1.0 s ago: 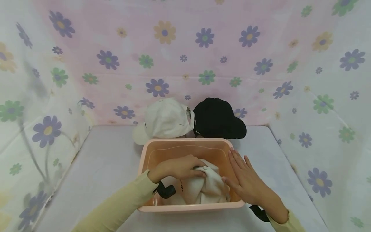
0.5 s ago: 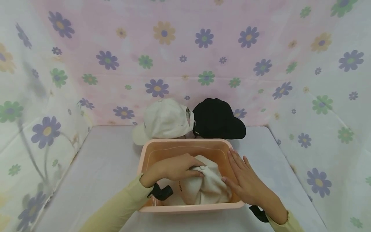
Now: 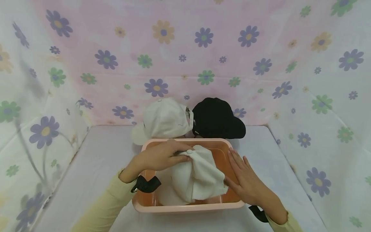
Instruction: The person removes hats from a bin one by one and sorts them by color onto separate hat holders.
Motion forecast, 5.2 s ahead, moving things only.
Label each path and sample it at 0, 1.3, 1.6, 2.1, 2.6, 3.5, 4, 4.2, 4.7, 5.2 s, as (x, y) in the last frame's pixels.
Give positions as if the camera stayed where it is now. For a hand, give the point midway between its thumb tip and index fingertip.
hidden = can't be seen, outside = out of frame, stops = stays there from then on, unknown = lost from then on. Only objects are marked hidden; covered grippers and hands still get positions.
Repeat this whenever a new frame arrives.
white baseball cap: (195, 174) (165, 117) (166, 117) (167, 118) (167, 118) (164, 118) (164, 118) (164, 118) (162, 118) (162, 111)
left hand: (190, 160) (158, 95) (162, 101) (165, 105) (161, 103) (126, 107) (124, 132) (125, 134) (125, 136) (132, 123)
right hand: (222, 164) (221, 164) (220, 164) (221, 164) (221, 164) (220, 164) (196, 119) (187, 111) (178, 108) (175, 103)

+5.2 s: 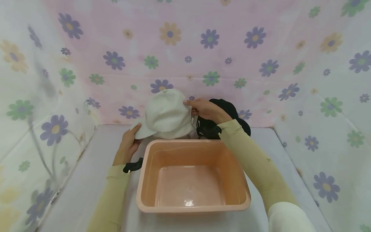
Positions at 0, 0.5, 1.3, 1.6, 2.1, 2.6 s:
white baseball cap: (167, 111) (169, 109) (169, 117) stops
left hand: (137, 123) (138, 118) (142, 130) stops
right hand: (180, 104) (181, 101) (179, 116) (180, 120) (181, 119) (181, 126)

